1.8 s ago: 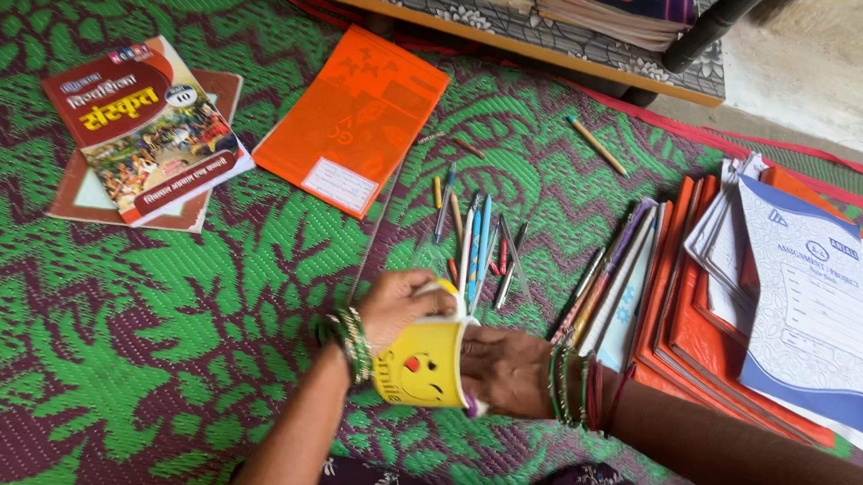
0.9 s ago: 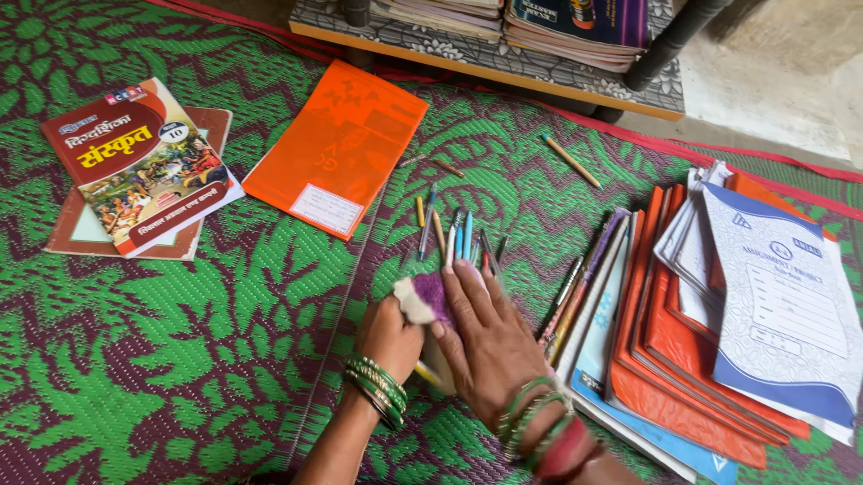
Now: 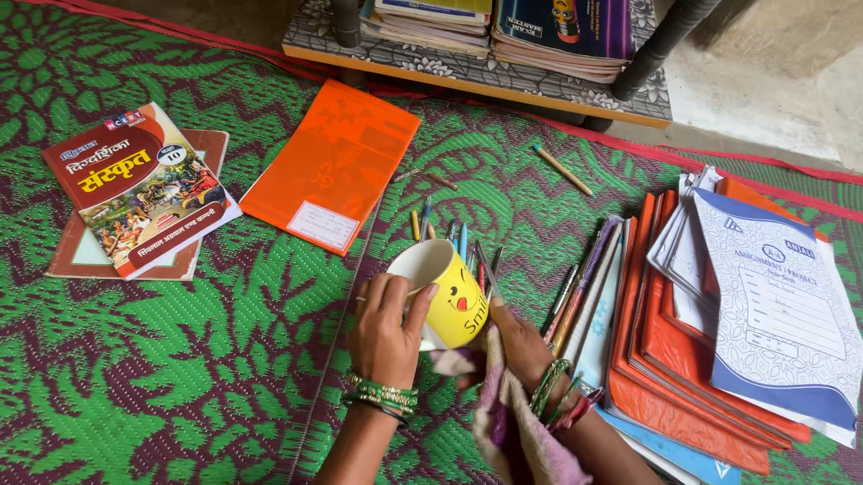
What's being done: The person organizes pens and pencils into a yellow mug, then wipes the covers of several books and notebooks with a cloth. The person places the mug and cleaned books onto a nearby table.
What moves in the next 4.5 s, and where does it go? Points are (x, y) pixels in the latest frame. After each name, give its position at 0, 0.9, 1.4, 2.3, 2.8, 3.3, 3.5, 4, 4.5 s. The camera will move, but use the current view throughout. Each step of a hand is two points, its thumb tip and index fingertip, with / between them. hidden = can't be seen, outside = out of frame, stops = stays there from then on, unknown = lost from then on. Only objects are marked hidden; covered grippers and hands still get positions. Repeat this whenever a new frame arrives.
yellow smiley mug: (440, 294) (446, 342) (429, 354) (340, 295) stops
purple and white cloth: (510, 411) (492, 287) (492, 359) (447, 379) (511, 367) (463, 297) (459, 296) (534, 260) (507, 263)
pink and white pen: (452, 233) (452, 233) (452, 233) (452, 233) (445, 277) (461, 286) (467, 290) (485, 301) (465, 321)
left hand: (433, 284)/(410, 290) (399, 268)/(413, 281) (426, 275)/(411, 303) (254, 266)/(255, 270) (448, 314)/(428, 290) (446, 341)/(451, 332) (453, 345)/(457, 341) (462, 332)/(476, 308) (445, 344)/(463, 319)
right hand: (499, 287)/(486, 305) (503, 271)/(464, 282) (420, 382)/(418, 376) (441, 410)/(451, 344) (526, 323)/(532, 301) (470, 294)/(495, 259) (449, 309)/(479, 262) (539, 245)/(530, 242) (517, 246)/(510, 239)

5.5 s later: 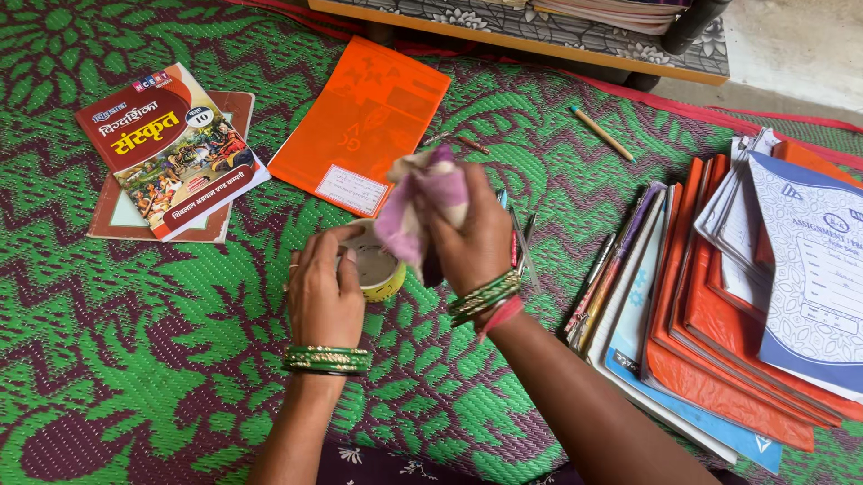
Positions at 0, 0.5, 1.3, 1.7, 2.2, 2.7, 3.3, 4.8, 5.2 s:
purple and white cloth: (418, 209) (547, 270) (537, 245) (514, 249) (403, 237) (415, 240) (562, 272) (456, 202) (421, 205)
pink and white pen: (415, 259) (369, 243) stops
light blue patterned pen: (478, 241) (478, 241) (523, 316) (486, 309) hidden hidden (379, 263) stops
slim clear gray pen: hidden hidden hidden hidden hidden hidden hidden (402, 217) (385, 226)
left hand: (349, 251)/(353, 232) (484, 309)/(471, 280) (506, 336)/(515, 311) (474, 308)/(484, 297) (357, 278)/(355, 249) (366, 274)/(351, 236) (486, 295)/(475, 279) (372, 244)/(382, 225) (359, 250)/(368, 226)
right hand: (421, 201)/(443, 178) (564, 238)/(585, 232) (539, 237)/(557, 212) (514, 239)/(531, 212) (411, 230)/(420, 182) (412, 239)/(433, 194) (580, 255)/(604, 238) (440, 178)/(446, 162) (396, 217)/(400, 177)

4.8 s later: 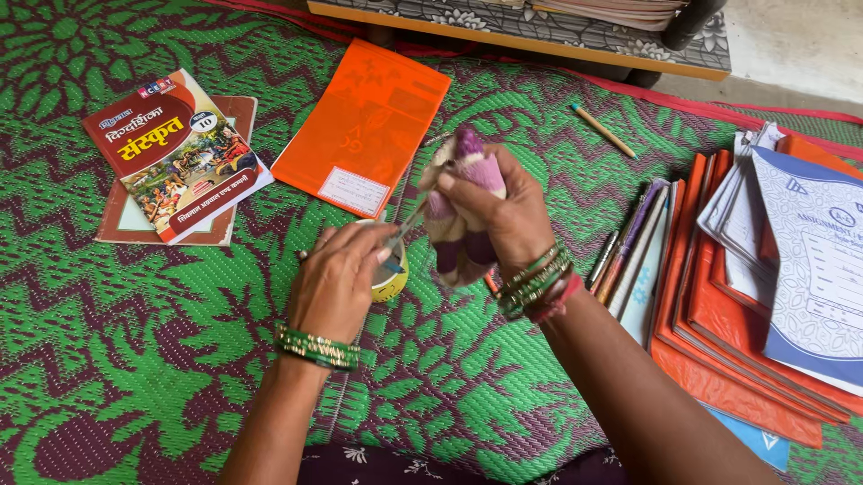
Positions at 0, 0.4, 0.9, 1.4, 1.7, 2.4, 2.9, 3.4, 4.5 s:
purple and white cloth: (462, 205) (428, 208) (610, 250) (567, 269) (557, 240) (537, 221) (470, 255) (493, 283) (558, 290)
slim clear gray pen: (409, 220) (391, 228) (393, 244) stops
silver and black pen: hidden hidden (529, 233) (536, 247) (541, 277) (492, 276) (407, 239) (339, 216) (358, 242)
left hand: (379, 247)/(389, 228) (366, 253)/(375, 229) (517, 279)/(521, 272) (527, 281)/(529, 253) (534, 294)/(542, 257) (486, 300)/(493, 272) (405, 242)/(405, 230) (336, 207)/(327, 200) (467, 215)/(468, 212)
right hand: (446, 181)/(452, 165) (402, 219)/(407, 179) (629, 216)/(624, 209) (566, 255)/(578, 227) (552, 234)/(560, 209) (540, 202)/(560, 160) (458, 275)/(454, 227) (477, 291)/(481, 252) (555, 256)/(563, 243)

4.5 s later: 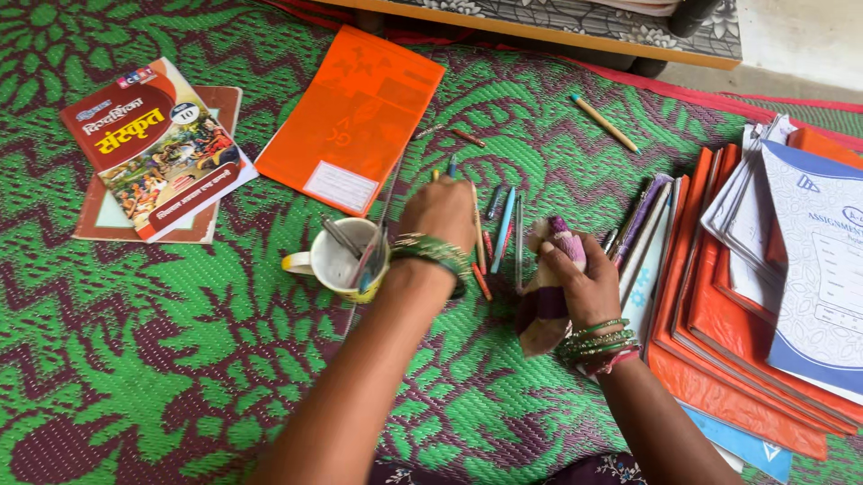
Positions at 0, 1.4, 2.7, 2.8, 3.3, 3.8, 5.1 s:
purple and white cloth: (550, 283) (557, 243) (544, 273) (560, 264) (525, 248) (539, 236) (544, 280)
tan pen with pink cap: (477, 229) (503, 243) (319, 256) (324, 256) (322, 245) stops
transparent pen: (519, 242) (519, 242) (519, 242) (519, 242) (519, 242) (518, 197) (320, 220)
left hand: (456, 205)/(458, 202) (506, 263)/(511, 227) (288, 237)/(280, 230) (292, 246)/(274, 229) (500, 256)/(503, 246) (515, 252)/(511, 238) (355, 249)/(346, 238)
right hand: (547, 247)/(556, 234) (567, 193)/(569, 178) (525, 257)/(546, 245) (539, 250)/(569, 237) (514, 258)/(542, 236) (537, 235)/(544, 220) (562, 215)/(552, 211)

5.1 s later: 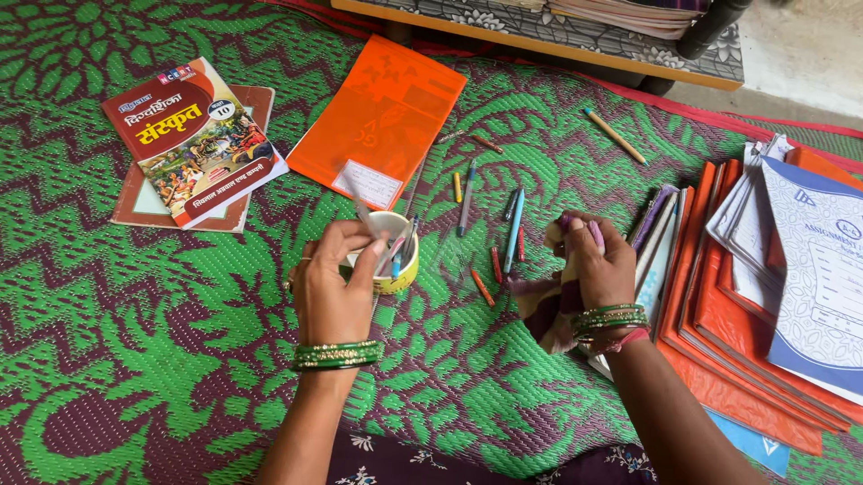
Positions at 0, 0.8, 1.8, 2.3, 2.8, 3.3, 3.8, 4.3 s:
purple and white cloth: (556, 283) (538, 299) (544, 248) (529, 240) (564, 273) (585, 246) (615, 198) (577, 205)
light blue pen: (514, 230) (507, 208) hidden hidden (368, 264) (367, 261) stops
tan pen with teal cap: (615, 136) (615, 136) (615, 136) (615, 136) (615, 136) (615, 136) (607, 102) (548, 105)
left hand: (379, 244)/(371, 234) (513, 258)/(525, 232) (535, 275)/(532, 250) (514, 277)/(520, 246) (355, 292)/(348, 276) (452, 239)/(437, 213) (605, 159)/(599, 145) (552, 135)/(551, 137)
right hand: (575, 221)/(565, 217) (518, 233)/(531, 229) (544, 213)/(555, 181) (528, 233)/(552, 193) (586, 211)/(596, 193) (595, 188)/(615, 173) (609, 135)/(630, 114) (582, 161)/(576, 136)

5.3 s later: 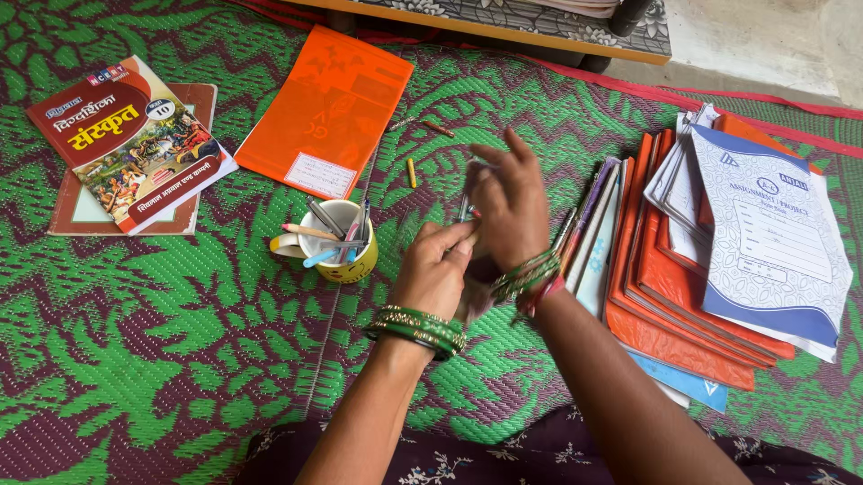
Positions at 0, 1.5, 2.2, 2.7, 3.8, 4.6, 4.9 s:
purple and white cloth: (480, 276) (504, 287) (495, 251) (507, 275) (519, 304) stops
clear pen with blue cap: hidden (468, 170) (421, 182) (371, 195) (315, 195) stops
orange crayon: (432, 263) (432, 263) (432, 263) (432, 263) hidden hidden (421, 233)
red crayon: (447, 241) (447, 241) (447, 241) (447, 241) hidden (445, 246) (415, 209)
left hand: (470, 237)/(482, 219) (438, 203)/(445, 182) (490, 255)/(491, 242) (355, 230)/(356, 206) (462, 219)/(458, 214) (443, 252)/(433, 241) (414, 206)/(414, 197)
right hand: (491, 176)/(483, 150) (461, 197)/(472, 202) (486, 194)/(477, 163) (520, 194)/(517, 185) (486, 233)/(474, 203) (400, 166)/(399, 154) (413, 146)/(414, 136)

